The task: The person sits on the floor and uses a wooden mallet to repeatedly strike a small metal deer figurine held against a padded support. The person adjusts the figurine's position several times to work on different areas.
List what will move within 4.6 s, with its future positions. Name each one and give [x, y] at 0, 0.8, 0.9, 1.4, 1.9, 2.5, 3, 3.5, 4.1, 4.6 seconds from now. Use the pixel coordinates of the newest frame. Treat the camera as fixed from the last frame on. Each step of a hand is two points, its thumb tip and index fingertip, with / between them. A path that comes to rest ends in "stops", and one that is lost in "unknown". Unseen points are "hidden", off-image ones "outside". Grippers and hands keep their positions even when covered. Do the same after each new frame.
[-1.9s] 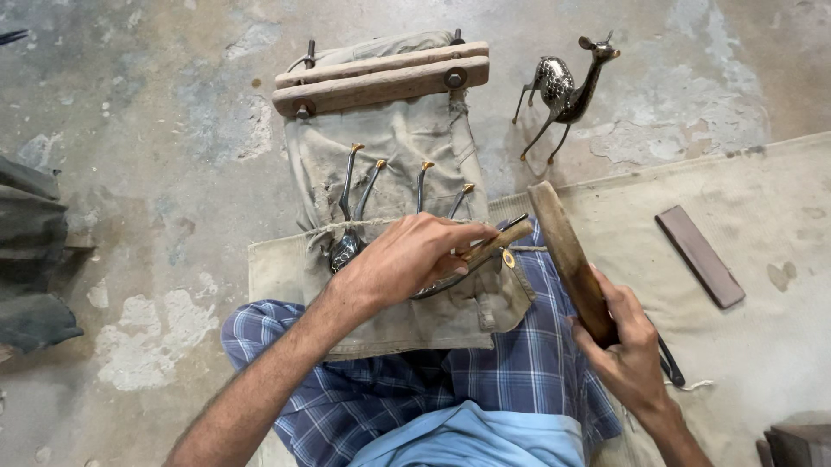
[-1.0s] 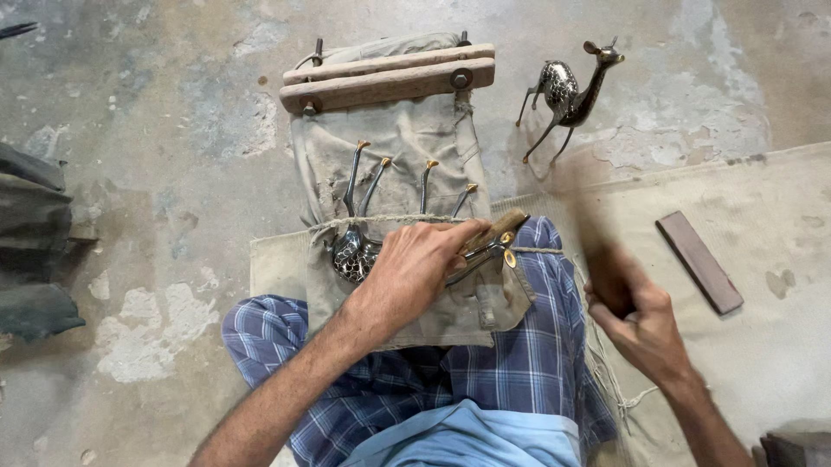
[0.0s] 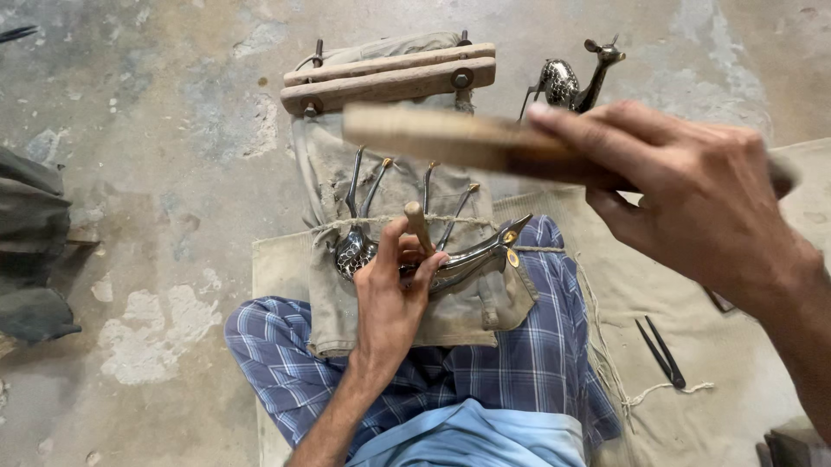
wooden mallet stick: [565, 153] [601, 216] [594, 214] [652, 279] [584, 288] [650, 258] [634, 250] [607, 243] [587, 147] [598, 162]
small wooden-handled chisel: [419, 232] [470, 227] [473, 227] [505, 255] [502, 233] [511, 249] [492, 231] [446, 222] [429, 226] [439, 221]
left hand: [441, 255]/[415, 220] [458, 259]/[464, 210] [461, 259]/[469, 209] [468, 283]/[504, 248] [469, 265]/[495, 224] [465, 270]/[506, 239] [466, 257]/[484, 220] [452, 249]/[441, 213] [449, 249]/[426, 221] [449, 253]/[433, 215]
right hand: [588, 187]/[543, 125] [612, 241]/[599, 179] [611, 247]/[609, 186] [601, 309]/[633, 274] [588, 335]/[604, 272] [615, 292]/[641, 245] [608, 286]/[619, 229] [616, 272]/[590, 212] [598, 178]/[557, 123] [612, 200]/[582, 136]

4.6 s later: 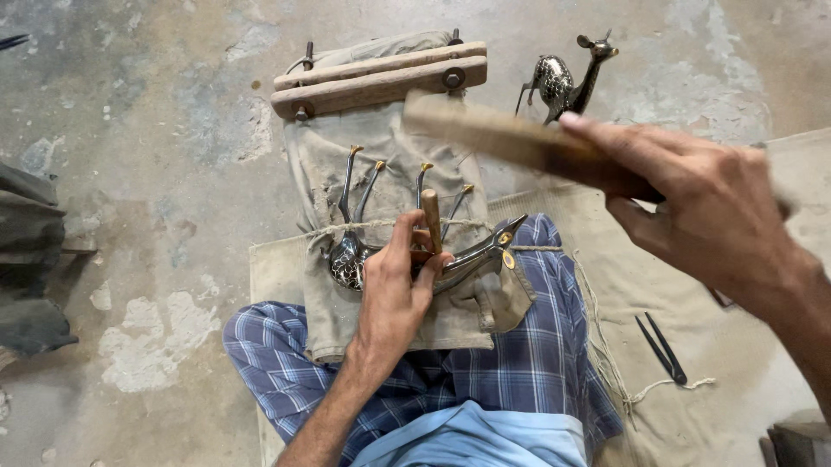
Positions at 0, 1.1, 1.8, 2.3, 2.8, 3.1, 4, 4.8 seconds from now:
wooden mallet stick: [591, 161] [607, 250] [622, 251] [646, 236] [609, 216] [608, 162] [612, 201] [682, 287]
small wooden-handled chisel: [432, 223] [486, 234] [502, 239] [499, 236] [458, 222] [456, 224] [474, 227] [513, 261]
left hand: [443, 255]/[426, 217] [467, 271]/[485, 222] [472, 271]/[500, 227] [471, 267]/[494, 223] [461, 255]/[449, 207] [456, 252]/[446, 208] [466, 263]/[471, 216] [480, 287]/[517, 247]
right hand: [605, 199]/[573, 135] [618, 279]/[622, 225] [618, 292]/[636, 239] [626, 272]/[637, 222] [630, 253]/[608, 188] [638, 221]/[619, 147] [627, 234]/[631, 173] [610, 314]/[626, 287]

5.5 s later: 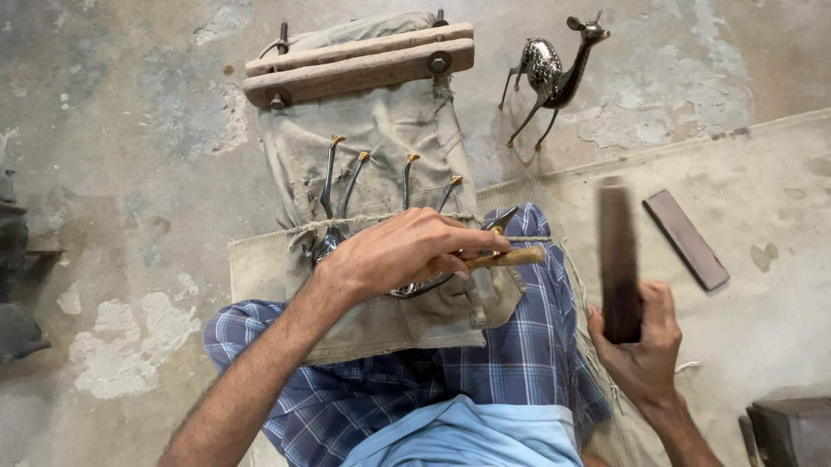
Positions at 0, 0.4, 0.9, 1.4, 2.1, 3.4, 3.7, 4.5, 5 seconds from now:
wooden mallet stick: [619, 272] [632, 330] [671, 298] [662, 278] [612, 196] [625, 170] [631, 190] [634, 197] [638, 187]
small wooden-handled chisel: [504, 258] [511, 276] [513, 265] [515, 254] [479, 216] [440, 212] [460, 218] [482, 211] [454, 203]
left hand: [458, 275]/[503, 250] [460, 271]/[510, 259] [475, 265]/[512, 250] [465, 261]/[516, 235] [458, 246]/[472, 198] [447, 242]/[432, 198] [458, 248]/[451, 198] [461, 246]/[484, 196] [456, 235]/[452, 186]
right hand: [588, 311]/[622, 282] [581, 330]/[606, 304] [596, 318]/[624, 288] [597, 311]/[613, 289] [629, 237]/[633, 171] [629, 190]/[590, 131] [638, 210]/[616, 151] [653, 221]/[644, 161] [653, 213]/[613, 154]

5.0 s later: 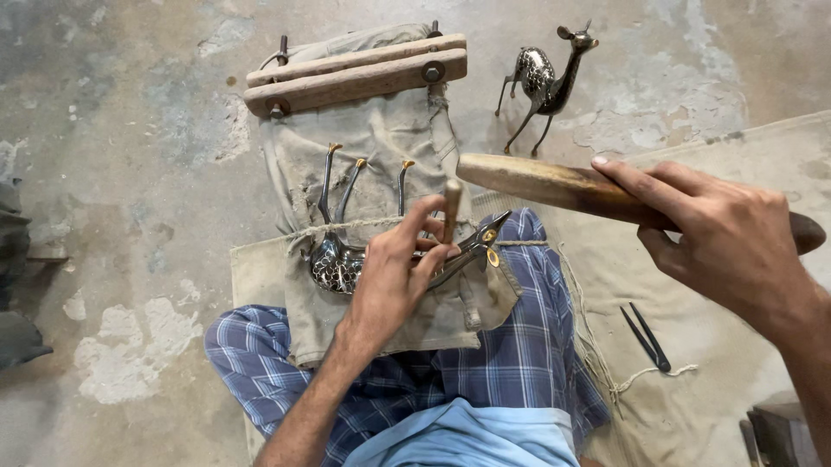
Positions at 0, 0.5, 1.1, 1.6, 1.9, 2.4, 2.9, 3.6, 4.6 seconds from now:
wooden mallet stick: [630, 198] [622, 177] [637, 181] [625, 243] [664, 256] [609, 262] [659, 208] [624, 170] [650, 214]
small wooden-handled chisel: [451, 215] [438, 221] [470, 224] [500, 242] [510, 258] [498, 229] [494, 228] [458, 219] [482, 219]
left hand: [453, 246]/[448, 199] [449, 248]/[430, 204] [464, 259]/[464, 210] [471, 270]/[504, 232] [473, 279]/[512, 252] [474, 262]/[497, 212] [472, 261]/[492, 212] [456, 248]/[454, 207] [472, 255]/[480, 200]
right hand: [645, 224]/[605, 168] [635, 192]/[592, 138] [642, 231]/[642, 163] [636, 275]/[634, 216] [623, 286]/[645, 244] [625, 290]/[629, 241] [646, 248]/[661, 191] [642, 216]/[617, 156] [666, 244]/[650, 179]

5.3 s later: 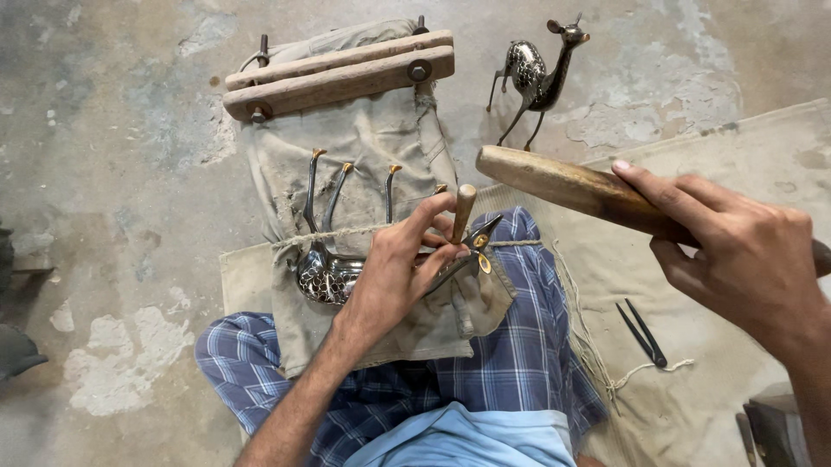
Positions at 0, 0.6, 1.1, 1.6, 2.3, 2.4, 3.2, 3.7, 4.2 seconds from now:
wooden mallet stick: [643, 208] [638, 205] [726, 292] [631, 272] [660, 258] [665, 254] [657, 267] [659, 273] [666, 279]
small wooden-handled chisel: [462, 217] [465, 221] [484, 152] [551, 181] [551, 200] [552, 203] [552, 209] stops
left hand: [459, 250]/[457, 200] [460, 252]/[461, 200] [485, 200]/[478, 138] [527, 207]/[557, 169] [519, 220]/[558, 189] [521, 221]/[559, 193] [519, 224]/[552, 199] [511, 223]/[555, 198] [514, 221]/[559, 197]
right hand: [659, 236]/[624, 172] [652, 222]/[628, 161] [615, 314]/[645, 293] [601, 308]/[610, 285] [632, 291]/[662, 251] [634, 292]/[664, 244] [627, 302]/[673, 253] [629, 309]/[676, 257] [636, 311]/[681, 258]

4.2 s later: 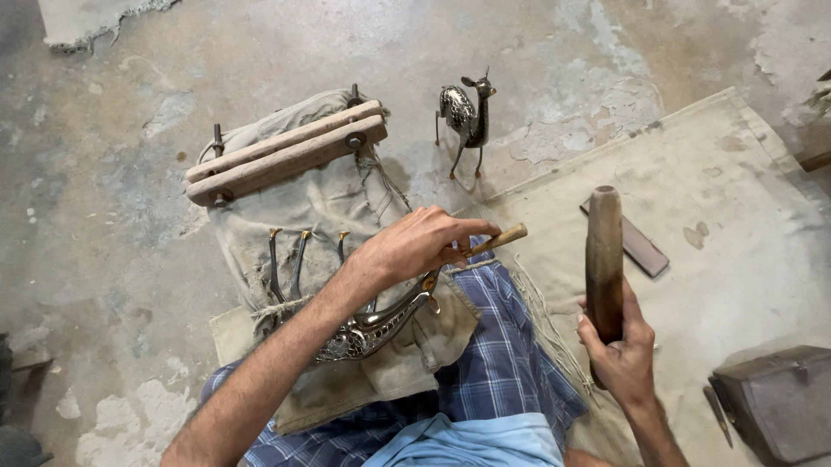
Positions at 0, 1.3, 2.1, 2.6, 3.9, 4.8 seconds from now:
wooden mallet stick: [604, 285] [583, 295] [579, 302] [583, 300] [586, 295] [571, 282]
small wooden-handled chisel: [496, 241] [495, 248] [496, 257] [496, 258] [488, 259] [477, 252]
left hand: [461, 257]/[495, 231] [468, 262]/[497, 235] [468, 274]/[497, 250] [461, 274]/[495, 248] [450, 274]/[485, 250] [444, 269]/[479, 240]
right hand: [584, 317]/[613, 264] [576, 334]/[593, 279] [577, 338]/[598, 289] [578, 334]/[600, 285] [573, 331]/[596, 278] [585, 322]/[595, 266]

